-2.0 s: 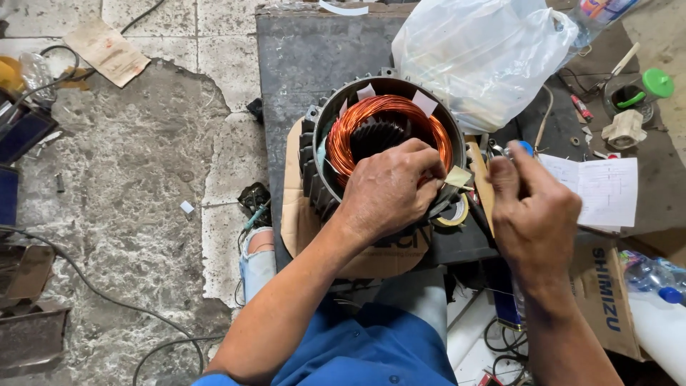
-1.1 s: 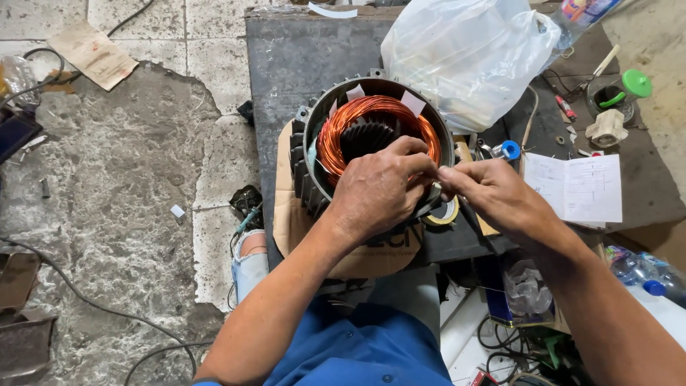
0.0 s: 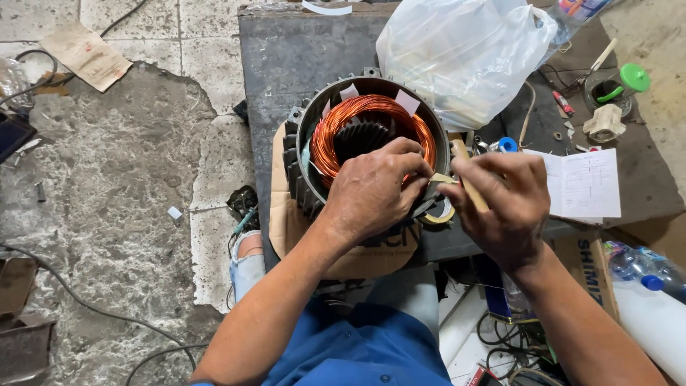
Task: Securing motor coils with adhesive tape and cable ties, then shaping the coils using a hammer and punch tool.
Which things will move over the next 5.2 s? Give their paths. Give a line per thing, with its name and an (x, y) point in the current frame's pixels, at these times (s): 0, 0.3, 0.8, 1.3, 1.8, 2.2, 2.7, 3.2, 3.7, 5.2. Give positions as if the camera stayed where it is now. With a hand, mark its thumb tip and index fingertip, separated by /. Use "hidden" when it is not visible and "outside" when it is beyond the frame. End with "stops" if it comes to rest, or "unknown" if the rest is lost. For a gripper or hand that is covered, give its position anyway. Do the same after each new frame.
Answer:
white plastic bag: (462, 59) (462, 59) (462, 59) (462, 59) (462, 59) (480, 51) (499, 72) (468, 80) (483, 84) (455, 92)
left hand: (425, 185)/(425, 180) (423, 181)/(429, 176) (424, 182)/(428, 178) (423, 183)/(428, 178) (441, 180)/(441, 179) (454, 183)/(453, 175) (451, 185)/(450, 178) (451, 197)/(447, 186) (487, 146)/(486, 146) (460, 154)/(442, 155)
right hand: (446, 182)/(453, 162) (443, 176)/(440, 174) (447, 181)/(445, 158) (436, 177)/(434, 187) (539, 78)/(545, 80) (530, 82)/(537, 72) (539, 85)/(564, 63) (455, 153)/(453, 148) (458, 183)/(458, 178) (455, 137)/(454, 133)

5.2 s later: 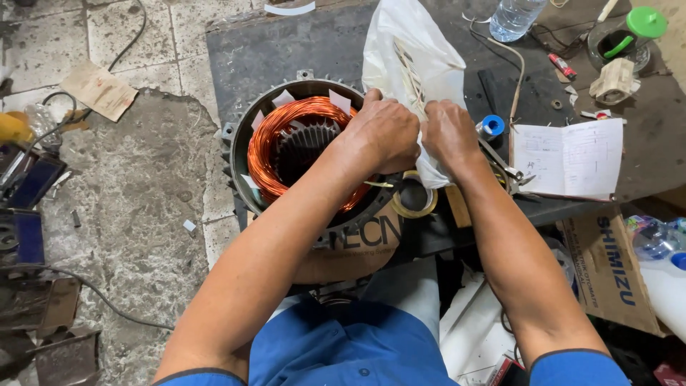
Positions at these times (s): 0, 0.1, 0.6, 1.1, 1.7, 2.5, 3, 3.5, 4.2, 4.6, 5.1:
white plastic bag: (414, 75) (414, 74) (420, 62) (418, 72) (425, 79) (427, 73) (420, 80) (422, 81) (415, 79) (422, 72) (430, 74)
bundle of white sleeving: hidden hidden hidden hidden hidden hidden hidden hidden (424, 102) (434, 78) (455, 112)
left hand: (415, 143)/(400, 146) (416, 143)/(401, 144) (409, 115)/(423, 107) (408, 126)/(400, 136) (410, 123)/(398, 137) (398, 128)/(393, 143) (398, 126)/(391, 143) (399, 127)/(393, 143) (398, 130)/(395, 144) (401, 121)/(399, 140) (400, 116)/(408, 118)
right hand: (427, 122)/(427, 117) (432, 120)/(430, 110) (429, 122)/(427, 111) (430, 120)/(418, 116) (443, 97)/(435, 87) (426, 62)/(419, 60) (429, 53)/(432, 61) (422, 59)/(425, 62) (441, 82)/(433, 72) (506, 24)/(497, 30) (548, 51)/(528, 53)

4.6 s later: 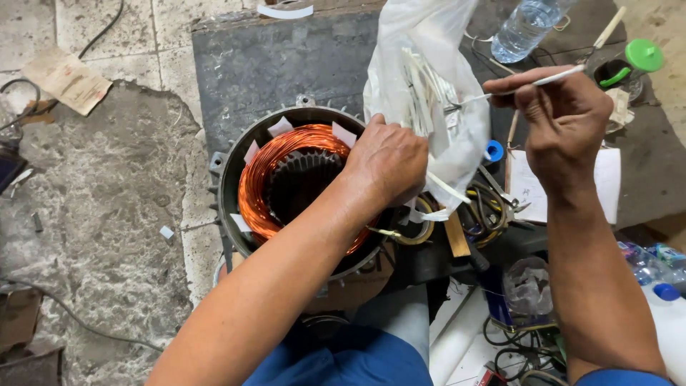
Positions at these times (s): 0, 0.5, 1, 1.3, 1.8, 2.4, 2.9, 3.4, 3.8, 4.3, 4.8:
bundle of white sleeving: (450, 120) (472, 159) (448, 186) (464, 206) (473, 240) hidden hidden hidden hidden hidden hidden
left hand: (406, 153)/(403, 172) (407, 150)/(415, 152) (443, 114)/(457, 101) (418, 221)/(421, 212) (390, 241)/(387, 235) (385, 237)/(385, 245) (387, 237)/(378, 246) (388, 240)/(377, 246) (389, 242)/(382, 242) (383, 226)/(395, 218) (370, 236)/(362, 237)
right hand: (535, 74)/(522, 75) (581, 107)/(557, 106) (465, 206)/(462, 190) (451, 240)/(455, 217) (429, 248)/(432, 234) (414, 254)/(413, 234) (410, 256)/(411, 232) (402, 254)/(402, 236) (410, 238)/(405, 229) (398, 234)/(394, 230) (401, 244)/(394, 234)

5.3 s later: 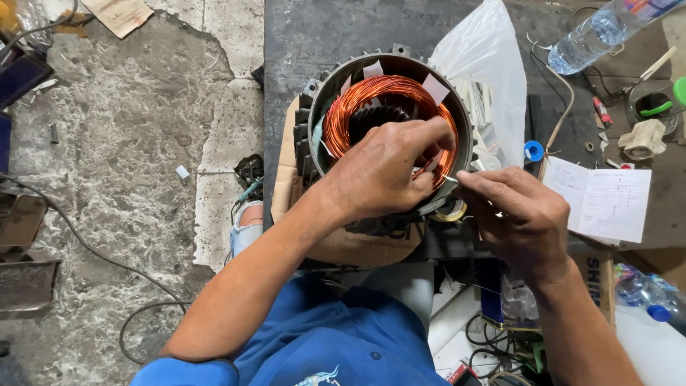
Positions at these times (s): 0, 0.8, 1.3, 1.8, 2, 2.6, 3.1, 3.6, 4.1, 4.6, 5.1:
bundle of white sleeving: hidden (486, 260) (471, 245) (473, 253) (474, 257) (454, 268) (443, 237) (445, 274) (446, 239) (528, 214) (557, 210)
large metal scissors: hidden hidden hidden hidden hidden hidden hidden (516, 193) (563, 202) (494, 303) (466, 270)
left hand: (422, 174)/(440, 158) (426, 168)/(431, 166) (424, 176)/(438, 154) (421, 175)/(439, 150) (420, 175)/(438, 150) (430, 181)/(446, 156) (463, 199)/(463, 200) (489, 236)/(494, 235) (468, 274)/(469, 219) (506, 246)/(505, 210) (524, 224)/(542, 206)
right hand: (464, 191)/(461, 176) (462, 183)/(447, 174) (454, 187)/(446, 178) (444, 177)/(440, 175) (453, 182)/(439, 178) (453, 181)/(447, 175) (506, 215)/(516, 201) (517, 229)/(524, 213) (550, 228)/(563, 221) (518, 317)/(453, 319) (475, 275)/(430, 283)

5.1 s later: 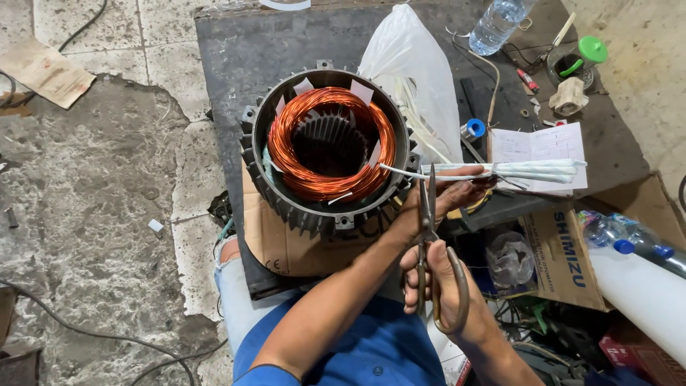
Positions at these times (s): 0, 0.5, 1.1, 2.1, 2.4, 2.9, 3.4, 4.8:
bundle of white sleeving: (506, 172) (507, 171) (502, 167) (452, 144) stops
large metal scissors: (431, 241) (420, 231) (426, 232) (480, 123) (472, 125) (466, 123) stops
short white sleeve piece: hidden hidden (400, 171) (400, 171) (400, 171) (396, 172) (393, 173) (393, 149)
left hand: (472, 188)/(484, 168) (470, 188)/(484, 174) (466, 184)/(479, 174) (403, 196)/(404, 173) (376, 179)/(379, 166) (342, 208)/(342, 160) (344, 202)/(349, 165) (377, 172)/(366, 157)
right hand: (438, 244)/(404, 262) (416, 229)/(391, 250) (423, 243)/(406, 255) (476, 128)/(482, 132) (483, 118)/(486, 112) (406, 183)/(414, 169) (370, 187)/(382, 173) (388, 137)/(394, 127)

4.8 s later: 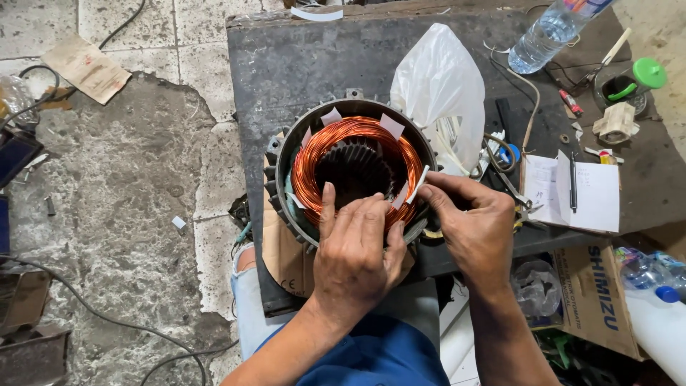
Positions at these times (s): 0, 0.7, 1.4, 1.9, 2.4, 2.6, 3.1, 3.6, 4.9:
metal-handled hammer: hidden hidden hidden hidden hidden hidden hidden (475, 260) (517, 217)
left hand: (400, 223)/(389, 205) (388, 221)/(386, 199) (400, 220)/(397, 205) (401, 221)/(395, 213) (343, 145)/(319, 134) (348, 144)/(326, 141) (351, 141)/(332, 132) (352, 135)/(333, 130) (409, 277)/(360, 222)
right hand: (415, 182)/(421, 171) (411, 181)/(418, 175) (411, 192)/(403, 203) (413, 194)/(401, 202) (356, 146)/(353, 117) (356, 139)/(354, 120) (459, 109)/(463, 102) (472, 241)/(487, 218) (575, 240)/(572, 243)

